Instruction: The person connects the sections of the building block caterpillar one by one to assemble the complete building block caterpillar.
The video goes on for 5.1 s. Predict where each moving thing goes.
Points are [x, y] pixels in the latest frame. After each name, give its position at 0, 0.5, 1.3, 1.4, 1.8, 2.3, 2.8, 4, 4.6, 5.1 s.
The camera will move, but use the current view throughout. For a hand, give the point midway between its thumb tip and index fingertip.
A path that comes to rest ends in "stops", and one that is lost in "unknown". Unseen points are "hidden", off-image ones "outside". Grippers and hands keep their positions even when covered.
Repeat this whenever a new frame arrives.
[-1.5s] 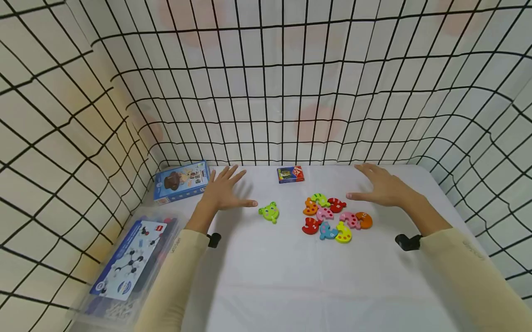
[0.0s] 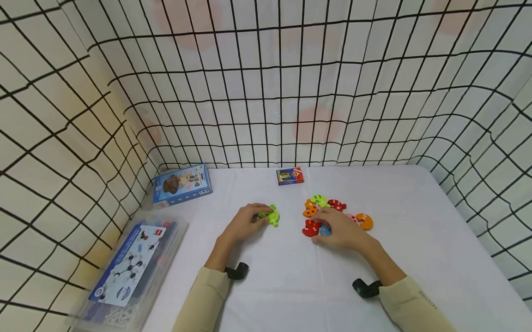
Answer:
red caterpillar body block: [311, 228] [311, 228] [290, 224] [289, 224] [284, 224] [284, 224] [281, 226] [278, 224] stops
orange dotted caterpillar body block: [310, 209] [310, 209] [310, 209] [310, 209] [310, 209] [310, 209] hidden [307, 216] [307, 216] [301, 220]
right hand: [315, 229] [312, 228] [290, 225] [289, 225] [284, 224] [284, 225] [297, 215] [309, 217] [309, 216] [301, 219]

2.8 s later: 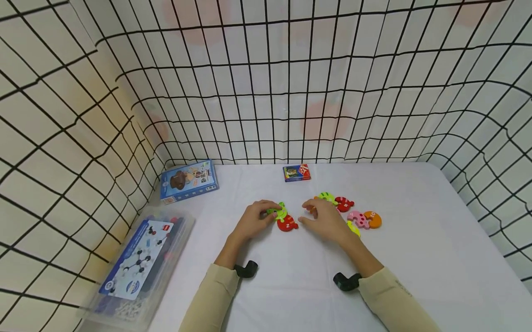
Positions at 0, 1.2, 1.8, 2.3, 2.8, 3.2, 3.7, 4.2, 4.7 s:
orange dotted caterpillar body block: hidden [314, 214] [315, 214] [309, 218] [295, 222] [293, 224] stops
right hand: [304, 213] [316, 215] [316, 213] [308, 217] [297, 223] [294, 225] [295, 226] [323, 214] [327, 215]

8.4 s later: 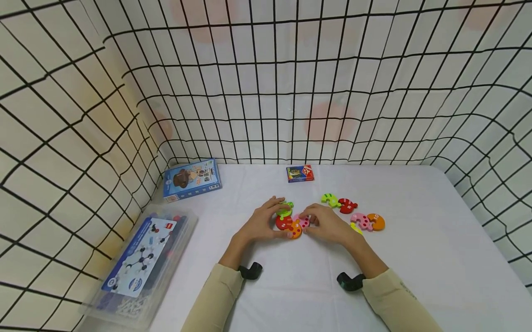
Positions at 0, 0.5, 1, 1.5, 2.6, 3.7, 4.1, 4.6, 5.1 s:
green caterpillar body block: [331, 199] [331, 199] [331, 199] [331, 199] [331, 201] [317, 204] [308, 209] stops
right hand: [304, 224] [317, 220] [337, 225] [338, 229] [334, 202] [322, 207] [312, 211] [310, 215] [316, 211]

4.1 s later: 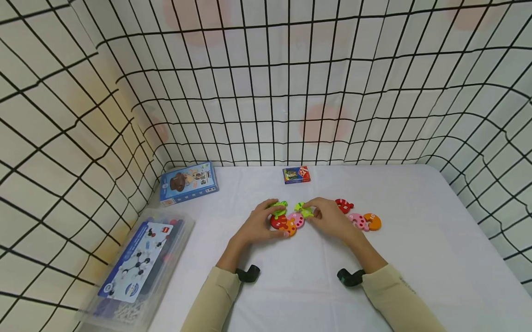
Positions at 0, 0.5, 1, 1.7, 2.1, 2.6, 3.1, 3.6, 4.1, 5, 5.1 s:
blue caterpillar body block: hidden hidden hidden [332, 226] [329, 223] [330, 223] [330, 222] [327, 218] [323, 215] [313, 215] [312, 216]
right hand: [308, 212] [307, 215] [312, 212] [333, 220] [331, 220] [330, 224] [330, 223] [328, 218] [322, 215] [312, 214] [311, 214]

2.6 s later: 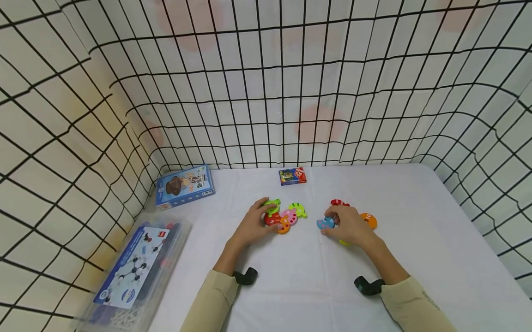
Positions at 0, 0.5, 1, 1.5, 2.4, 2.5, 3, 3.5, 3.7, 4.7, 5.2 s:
blue caterpillar body block: [326, 223] [326, 223] [323, 219] [319, 216] [309, 216] stops
right hand: [326, 224] [326, 223] [324, 218] [318, 216] [308, 215] [308, 215] [306, 217] [307, 218] [309, 218] [338, 209] [344, 210]

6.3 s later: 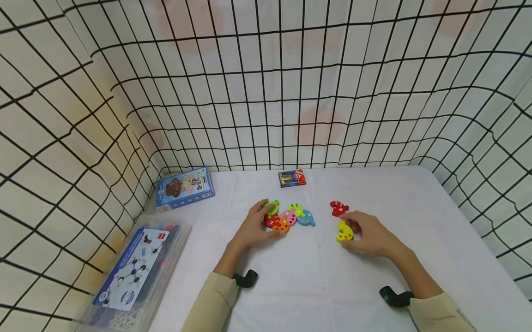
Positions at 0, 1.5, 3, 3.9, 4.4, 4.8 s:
yellow caterpillar body block: [344, 231] [316, 222] [314, 224] [315, 224] [316, 227] [312, 224]
right hand: [344, 231] [315, 222] [329, 220] [339, 209] [338, 209] [333, 210]

